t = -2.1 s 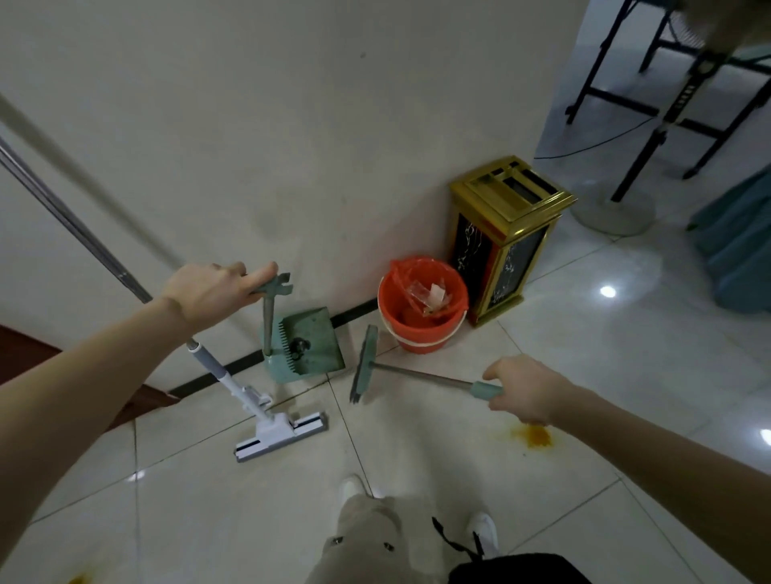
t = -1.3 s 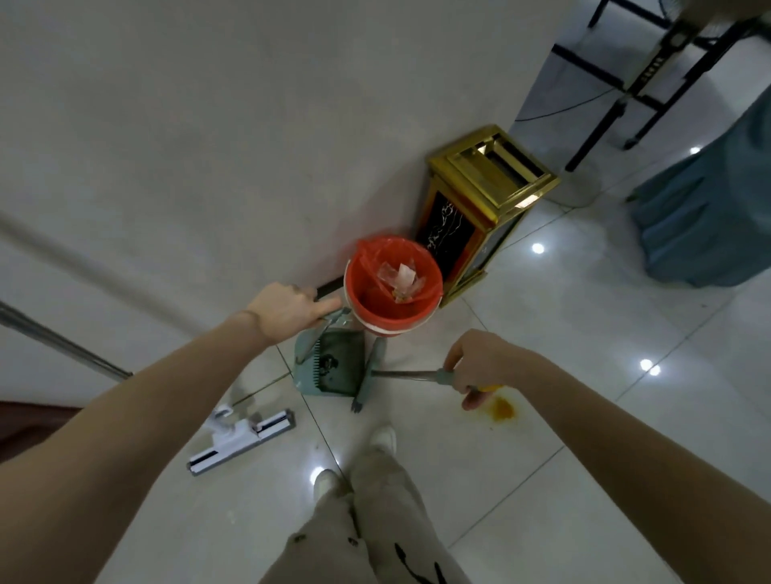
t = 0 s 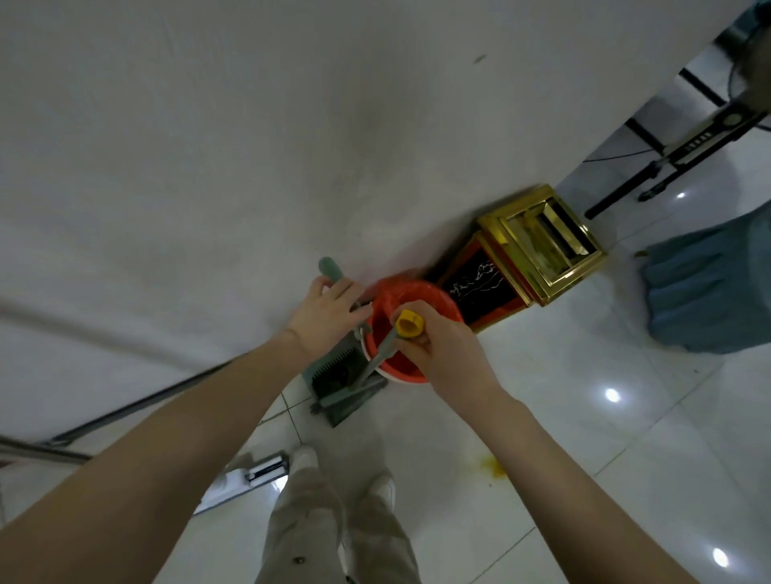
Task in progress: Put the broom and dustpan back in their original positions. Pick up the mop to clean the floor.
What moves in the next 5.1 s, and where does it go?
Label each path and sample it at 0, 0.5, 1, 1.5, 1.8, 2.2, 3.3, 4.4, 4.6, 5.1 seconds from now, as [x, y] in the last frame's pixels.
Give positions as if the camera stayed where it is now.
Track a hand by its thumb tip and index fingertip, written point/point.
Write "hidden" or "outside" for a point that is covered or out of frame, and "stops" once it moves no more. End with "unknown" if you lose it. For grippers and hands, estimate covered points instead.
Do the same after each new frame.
green long-handled dustpan: [339, 379] [328, 379] [328, 368] [329, 361] [325, 365] [343, 389] stops
green broom with yellow-tipped handle: [353, 390] [318, 353] [315, 313] [330, 256] [328, 261] [326, 370] stops
white sponge mop with metal pole: [235, 483] [235, 483] [235, 483] [235, 483] [235, 483] [235, 483] [107, 275] outside outside outside
left hand: [324, 337]/[353, 314] [325, 311]/[337, 283] [357, 308]/[347, 269] [355, 293]/[348, 262] [352, 297]/[343, 259] [258, 362]/[235, 326] outside outside outside outside/[112, 569]
right hand: [391, 336]/[392, 315] [358, 282]/[354, 249] [346, 241]/[340, 205] [346, 226]/[341, 178] [341, 231]/[335, 175] [280, 274]/[253, 222] outside outside outside [144, 574]/[130, 559]

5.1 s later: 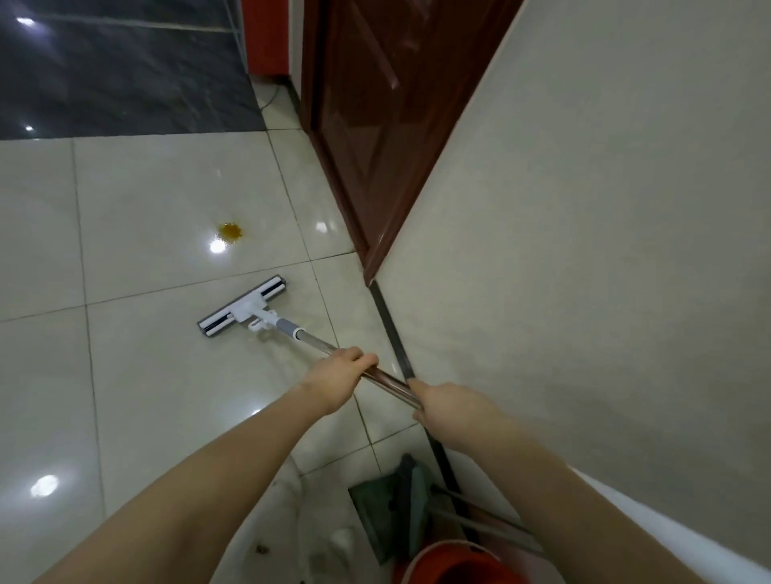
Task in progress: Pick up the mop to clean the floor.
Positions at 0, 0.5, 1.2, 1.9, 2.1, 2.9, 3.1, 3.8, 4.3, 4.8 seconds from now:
white sponge mop with metal pole: [290, 329] [287, 357] [265, 316] [197, 173] [194, 181] [225, 296] [226, 277] [170, 99] [159, 96] [168, 182]
left hand: [356, 374]/[374, 362] [367, 421]/[342, 405] [323, 371]/[313, 366] [210, 179]/[204, 174] [203, 198]/[198, 193] [244, 346]/[239, 340] [245, 313]/[240, 310] [174, 80]/[171, 80] [160, 83]/[157, 85] [200, 176]/[192, 179]
right hand: [415, 406]/[413, 390] [394, 502]/[386, 472] [328, 419]/[326, 385] [200, 187]/[200, 178] [188, 207]/[190, 193] [220, 391]/[221, 366] [223, 348]/[223, 318] [160, 73]/[159, 64] [152, 82]/[147, 63] [212, 184]/[182, 158]

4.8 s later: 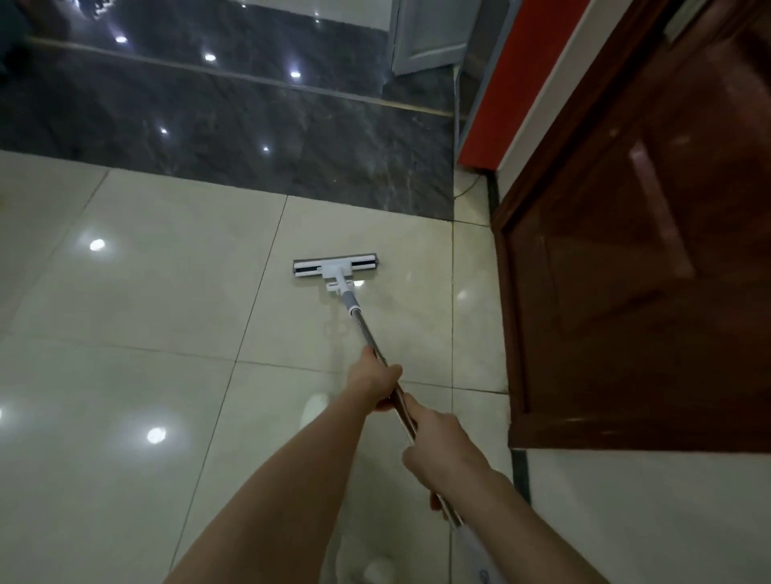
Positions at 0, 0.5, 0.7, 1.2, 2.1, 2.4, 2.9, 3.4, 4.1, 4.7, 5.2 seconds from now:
white sponge mop with metal pole: [351, 302] [234, 469] [111, 538] outside outside outside outside outside outside outside outside
left hand: [396, 370]/[385, 362] [327, 509]/[309, 495] [240, 552]/[222, 543] [72, 488]/[64, 483] outside outside outside outside outside outside outside
right hand: [420, 446]/[391, 380] outside/[306, 572] outside outside/[3, 551] outside outside outside outside outside outside outside

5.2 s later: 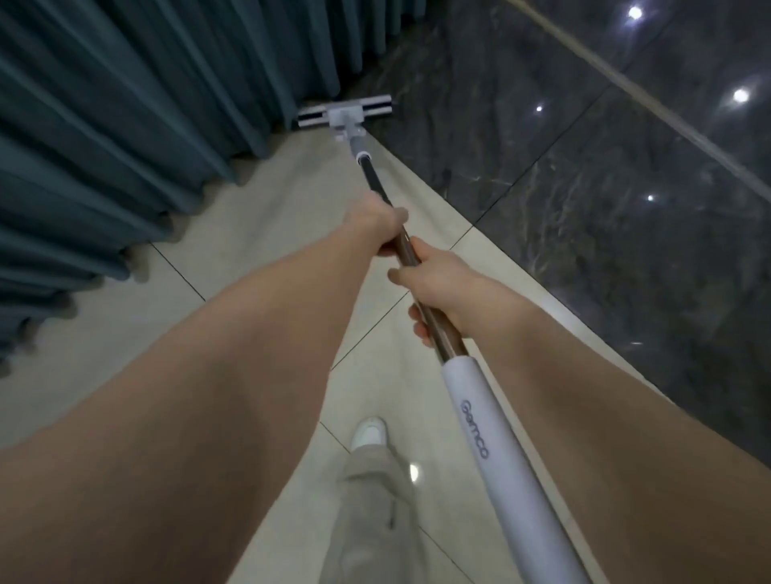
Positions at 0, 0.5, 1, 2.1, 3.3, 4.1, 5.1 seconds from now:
white sponge mop with metal pole: [360, 149] [404, 254] outside outside outside outside outside
left hand: [404, 214]/[395, 217] [446, 339]/[436, 337] outside outside outside outside outside
right hand: [397, 273]/[388, 255] [475, 449]/[462, 377] outside unknown

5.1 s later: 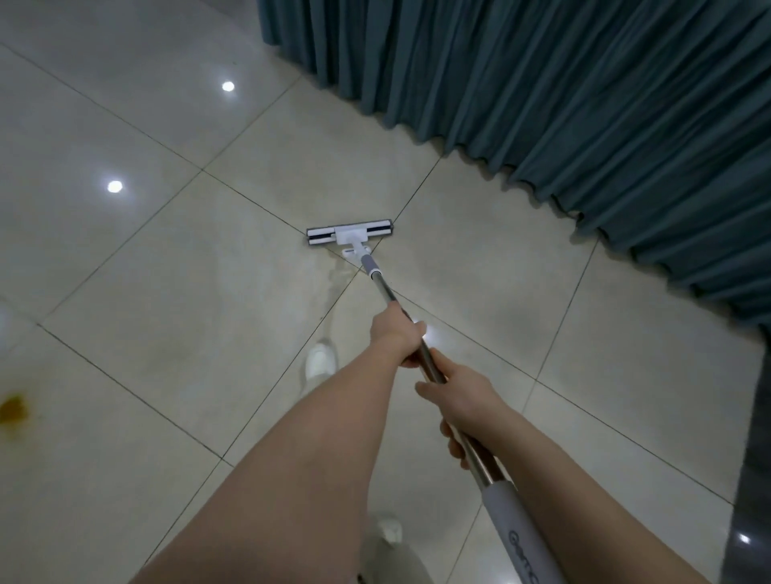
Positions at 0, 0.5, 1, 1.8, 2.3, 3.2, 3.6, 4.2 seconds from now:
white sponge mop with metal pole: [371, 266] [324, 138] [300, 101] [383, 360] [358, 377] [257, 392] outside outside
left hand: [421, 325]/[410, 320] [365, 194]/[360, 196] [327, 156]/[326, 158] [450, 429]/[438, 425] [423, 446]/[412, 443] [308, 465]/[301, 449] outside outside
right hand: [427, 380]/[419, 348] [355, 209]/[355, 196] [315, 175]/[314, 160] [498, 540]/[456, 462] [458, 568]/[432, 482] [292, 582]/[292, 502] outside outside

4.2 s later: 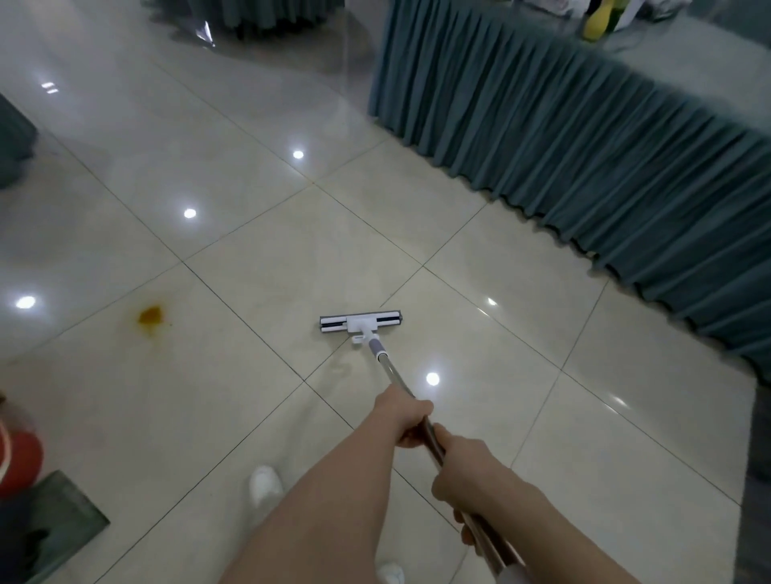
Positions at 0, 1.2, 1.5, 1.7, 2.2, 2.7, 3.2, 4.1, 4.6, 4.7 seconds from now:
white sponge mop with metal pole: [378, 349] [169, 403] [173, 404] [172, 381] [86, 299] [20, 238] [137, 319] [172, 313] [51, 211] [35, 209]
left hand: [429, 413]/[419, 414] [259, 423]/[253, 432] [257, 422]/[258, 432] [258, 399]/[255, 409] [165, 329]/[163, 342] [77, 263]/[80, 271] [218, 354]/[209, 353] [247, 359]/[232, 356] [102, 243]/[104, 248] [82, 238]/[86, 243]
right hand: [450, 471]/[427, 427] [281, 476]/[256, 445] [290, 472]/[259, 450] [289, 441]/[260, 410] [164, 359]/[157, 327] [60, 279]/[62, 274] [223, 380]/[227, 359] [250, 386]/[254, 367] [84, 264]/[83, 249] [72, 265]/[65, 251]

